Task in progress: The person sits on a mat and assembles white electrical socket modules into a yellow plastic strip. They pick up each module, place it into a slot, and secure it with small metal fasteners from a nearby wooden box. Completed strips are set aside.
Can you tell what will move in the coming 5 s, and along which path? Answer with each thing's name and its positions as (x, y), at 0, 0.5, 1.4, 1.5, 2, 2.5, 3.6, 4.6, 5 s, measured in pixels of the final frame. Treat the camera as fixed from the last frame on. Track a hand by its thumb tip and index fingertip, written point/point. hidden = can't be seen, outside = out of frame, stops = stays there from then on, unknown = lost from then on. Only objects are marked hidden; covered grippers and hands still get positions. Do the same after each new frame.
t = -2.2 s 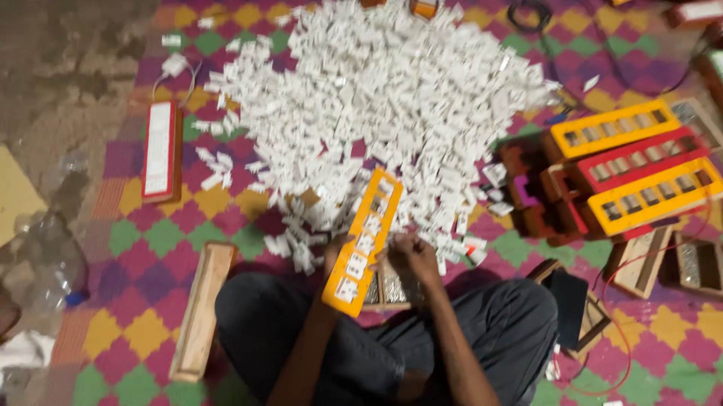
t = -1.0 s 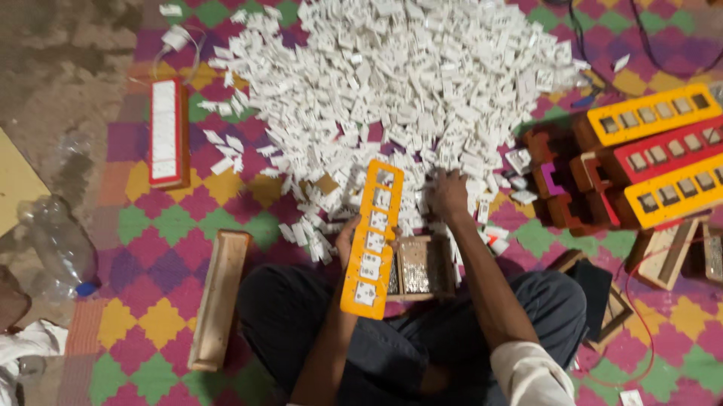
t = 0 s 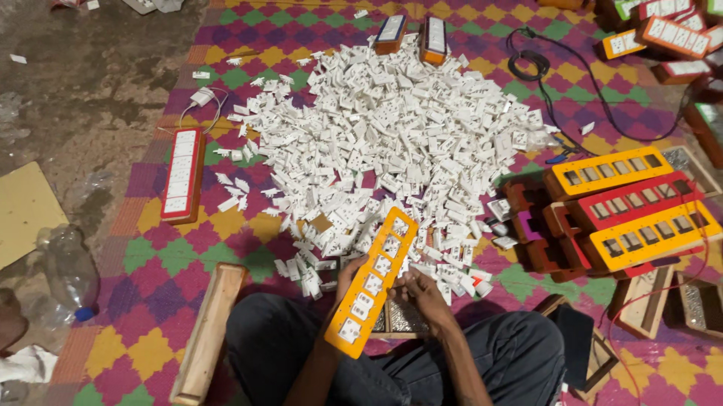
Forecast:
right hand: (405, 273)/(399, 281) (411, 280)/(402, 273) (432, 260)/(452, 245) (411, 274)/(421, 269) (368, 314)/(369, 310) (397, 281)/(393, 281) (407, 267)/(398, 271) (389, 291)/(392, 289) (402, 301)/(402, 299)

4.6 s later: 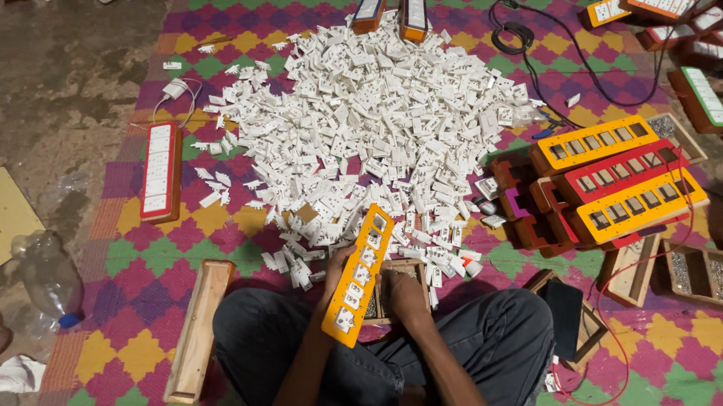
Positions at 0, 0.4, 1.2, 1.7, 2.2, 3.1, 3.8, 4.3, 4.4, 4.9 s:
left hand: (351, 248)/(379, 250) (353, 249)/(378, 252) (366, 256)/(383, 255) (356, 252)/(382, 257) (355, 251)/(381, 256) (343, 246)/(378, 246) (342, 240)/(372, 239) (339, 241)/(368, 242) (341, 244)/(370, 244) (348, 243)/(378, 243)
right hand: (382, 280)/(385, 278) (397, 288)/(397, 286) (394, 262)/(389, 260) (390, 258)/(390, 258) (385, 264)/(388, 258) (367, 287)/(370, 276) (360, 297)/(364, 280) (392, 242)/(396, 234) (399, 244)/(403, 235) (410, 253)/(413, 254)

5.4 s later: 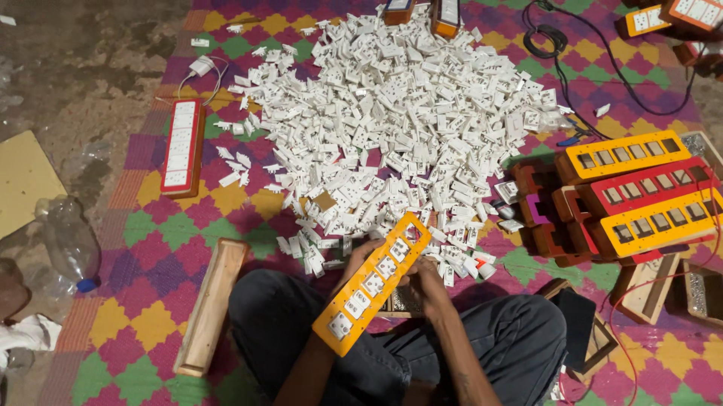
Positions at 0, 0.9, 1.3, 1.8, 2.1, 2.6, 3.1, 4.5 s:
left hand: (378, 239)/(408, 251) (372, 237)/(400, 242) (372, 237)/(398, 242) (373, 235)/(398, 240) (375, 235)/(401, 241) (376, 238)/(405, 246) (373, 238)/(400, 246) (386, 241)/(398, 241)
right hand: (408, 258)/(406, 260) (376, 292)/(382, 278) (400, 262)/(400, 262) (405, 258)/(402, 251) (405, 257)/(402, 249) (415, 245)/(402, 250) (399, 283)/(404, 275) (409, 253)/(402, 249)

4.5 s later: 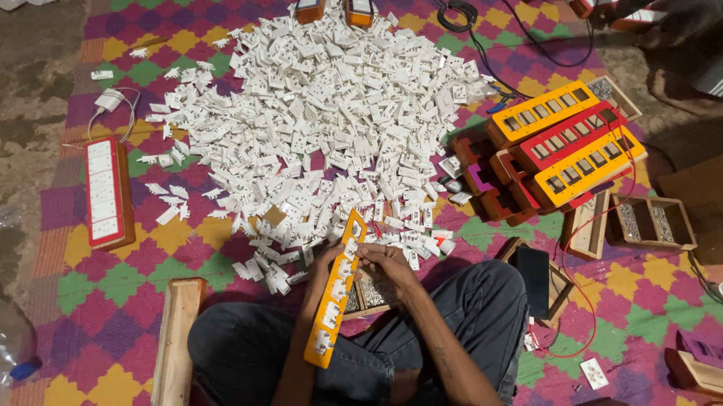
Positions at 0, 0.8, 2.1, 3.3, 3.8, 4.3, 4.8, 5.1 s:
left hand: (340, 246)/(352, 243) (319, 242)/(346, 241) (321, 241)/(355, 244) (317, 242)/(344, 239) (317, 246)/(347, 245) stops
right hand: (366, 251)/(359, 249) (356, 254)/(360, 250) (349, 290)/(340, 276) (369, 228)/(367, 223) (351, 213)/(349, 202) (375, 313)/(369, 311) (445, 109)/(448, 101) (463, 79)/(465, 81)

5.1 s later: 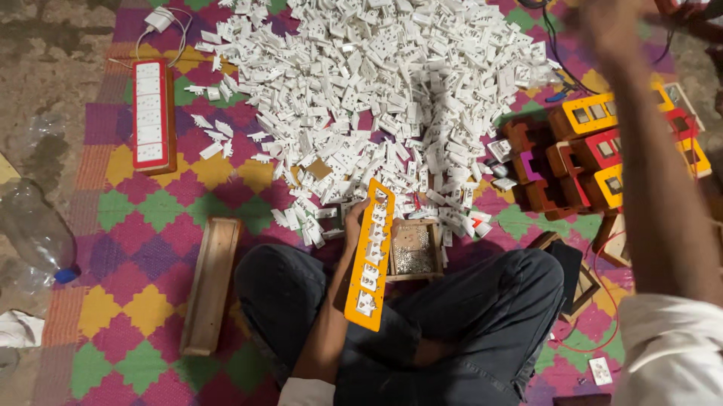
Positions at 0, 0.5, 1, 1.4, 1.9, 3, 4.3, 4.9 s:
right hand: (549, 50)/(551, 51) (414, 220)/(415, 212) (403, 243)/(404, 239) (408, 247)/(403, 242) (390, 250)/(385, 239) (387, 252)/(381, 242) (386, 258)/(378, 244) (394, 242)/(385, 231)

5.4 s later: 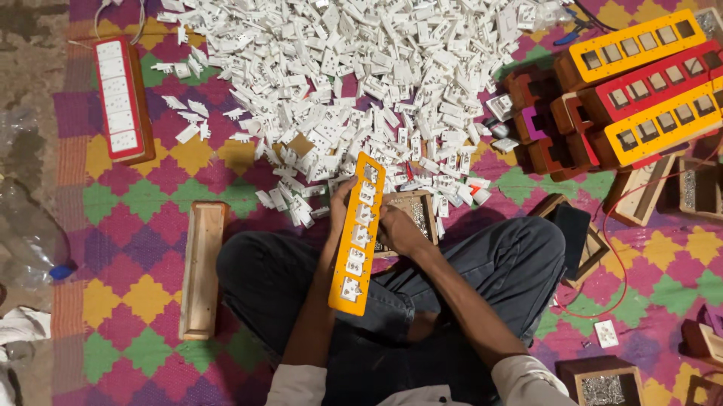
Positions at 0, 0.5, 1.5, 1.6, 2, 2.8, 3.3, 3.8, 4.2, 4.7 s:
right hand: (379, 228)/(371, 217) (409, 239)/(407, 231) (393, 210)/(394, 207) (391, 209)/(391, 208) (389, 218)/(393, 222) (371, 244)/(367, 238) (366, 246)/(367, 238) (378, 236)/(380, 229) (407, 226)/(401, 218) (411, 255)/(422, 243)

